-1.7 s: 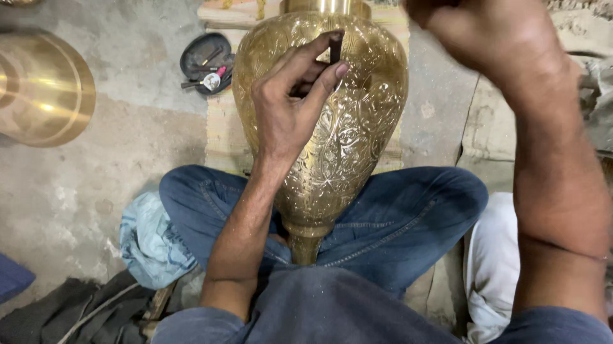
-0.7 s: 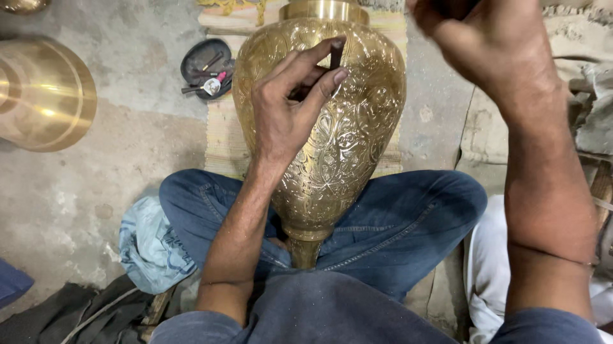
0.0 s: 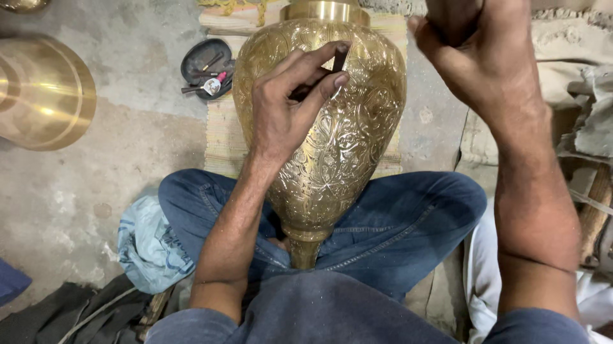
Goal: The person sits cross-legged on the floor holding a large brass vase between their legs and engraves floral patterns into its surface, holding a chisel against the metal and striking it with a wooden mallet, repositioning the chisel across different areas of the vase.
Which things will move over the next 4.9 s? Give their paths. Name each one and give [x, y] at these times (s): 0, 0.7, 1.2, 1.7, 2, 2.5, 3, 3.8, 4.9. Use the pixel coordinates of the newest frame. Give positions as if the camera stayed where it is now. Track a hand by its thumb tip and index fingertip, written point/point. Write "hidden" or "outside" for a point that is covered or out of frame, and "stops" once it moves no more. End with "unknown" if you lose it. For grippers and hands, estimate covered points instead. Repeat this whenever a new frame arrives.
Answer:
small dark metal chisel: [339, 60] [343, 63] [342, 65] [342, 67] [340, 75] [343, 75] [340, 74] [335, 68] [347, 66]
wooden mallet: [453, 19] [462, 25] [465, 30] [463, 37] [396, 56] [402, 51] [408, 19] [388, 27] [469, 25]
left hand: [341, 81]/[336, 55] [343, 84]/[338, 54] [343, 86]/[340, 53] [342, 90]/[341, 59] [344, 92]/[344, 52] [342, 93]/[343, 64] [335, 94]/[340, 59] [333, 86]/[333, 57] [338, 90]/[343, 59]
right hand: [429, 27]/[440, 28] [439, 46]/[438, 42] [429, 46]/[435, 40] [419, 54]/[438, 35] [421, 64]/[434, 58] [423, 59]/[439, 47] [416, 51]/[431, 30] [409, 41]/[417, 15] [419, 54]/[445, 45]

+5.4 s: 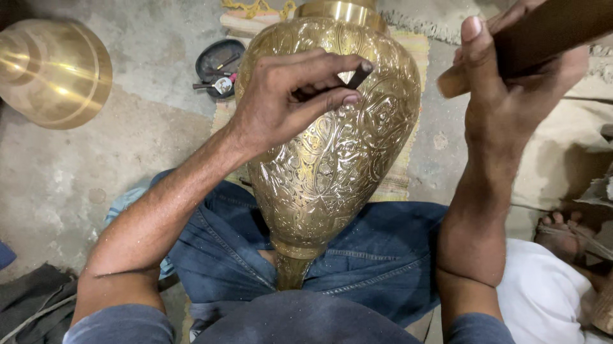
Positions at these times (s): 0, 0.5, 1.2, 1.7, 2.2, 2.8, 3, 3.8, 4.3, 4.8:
small dark metal chisel: [358, 77] [361, 80] [364, 83] [361, 89] [369, 86] [371, 87] [368, 84] [356, 71] [360, 71] [363, 74]
wooden mallet: [536, 40] [474, 44] [438, 47] [408, 63] [476, 44] [431, 57] [411, 65] [548, 42] [505, 34] [475, 44]
left hand: [350, 99]/[360, 65] [350, 101]/[360, 70] [348, 105]/[360, 76] [354, 109]/[367, 78] [356, 111]/[372, 80] [357, 107]/[370, 83] [360, 99]/[368, 74] [349, 93]/[355, 59] [349, 95]/[360, 62] [352, 97]/[362, 69]
right hand: [461, 31]/[478, 39] [433, 53]/[447, 28] [424, 53]/[437, 51] [431, 57]/[439, 51] [423, 61]/[445, 57] [436, 61]/[451, 52] [443, 63]/[455, 54] [482, 42]/[510, 29] [442, 52]/[460, 33] [436, 52]/[442, 45]

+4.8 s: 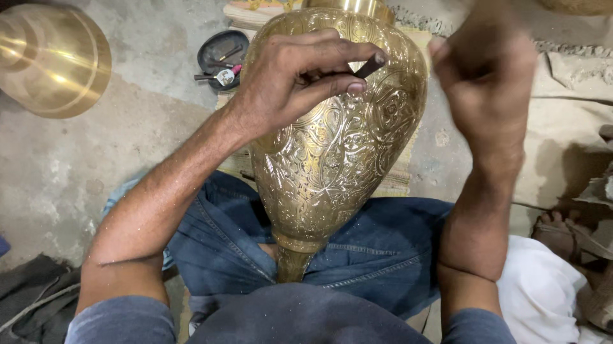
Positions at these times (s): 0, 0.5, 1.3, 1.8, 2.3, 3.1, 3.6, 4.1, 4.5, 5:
small dark metal chisel: [369, 68] [363, 77] [313, 33] [370, 51] [379, 53] [383, 53] [384, 55] [387, 55] [387, 58] [389, 60]
wooden mallet: [482, 40] [415, 56] [416, 42] [406, 39] [451, 33] [512, 52] [508, 51] [505, 47] [436, 56] [432, 50]
left hand: [357, 91]/[368, 62] [359, 92]/[373, 63] [318, 48]/[320, 25] [360, 67]/[375, 38] [369, 73]/[381, 42] [372, 77]/[384, 45] [373, 79]/[384, 45] [374, 74]/[387, 43] [376, 77]/[391, 48] [376, 79]/[391, 52]
right hand: [442, 48]/[449, 40] [440, 53]/[453, 51] [431, 57]/[449, 48] [425, 60]/[435, 37] [434, 64]/[472, 31] [457, 57]/[475, 62] [453, 69]/[466, 64] [450, 61]/[467, 64] [450, 71]/[464, 68] [443, 66]/[460, 64]

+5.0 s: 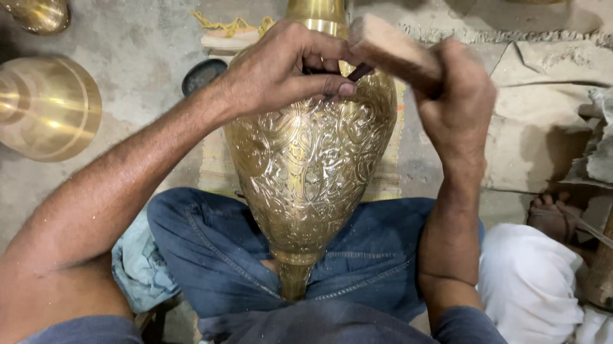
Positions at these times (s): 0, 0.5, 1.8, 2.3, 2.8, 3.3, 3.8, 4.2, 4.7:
small dark metal chisel: [359, 73] [363, 73] [355, 63] [345, 52] [347, 61] [347, 63] [353, 70] [355, 72] [359, 70]
wooden mallet: [402, 55] [410, 49] [412, 48] [396, 56] [409, 50] [418, 46] [489, 62] [399, 55] [407, 48]
left hand: [350, 92]/[360, 65] [350, 93]/[355, 72] [340, 79]/[348, 54] [337, 77]/[344, 47] [340, 78]/[345, 52] [346, 82]/[348, 53] [347, 92]/[352, 59] [352, 90]/[356, 58] [347, 92]/[355, 62]
right hand: [415, 69]/[431, 66] [422, 54]/[435, 60] [421, 64]/[445, 47] [422, 73]/[425, 55] [436, 77]/[454, 61] [441, 64]/[458, 47] [444, 51]/[461, 65] [423, 73]/[429, 64] [404, 58]/[426, 45]

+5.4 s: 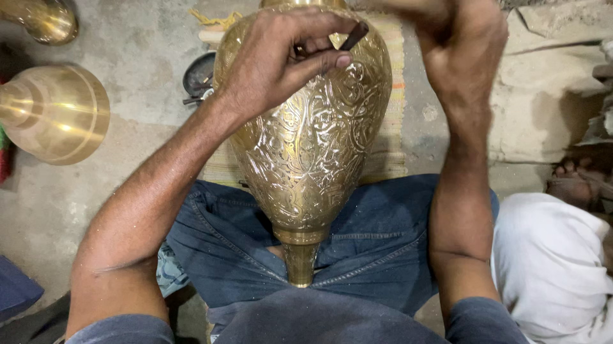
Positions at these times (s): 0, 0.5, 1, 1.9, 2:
wooden mallet: [420, 10] [406, 9] [439, 17] [406, 16] [430, 15]
right hand: [422, 19]/[434, 4] [403, 17]/[424, 6] [411, 21]/[423, 18] [448, 28]/[448, 9] [456, 25]/[465, 12]

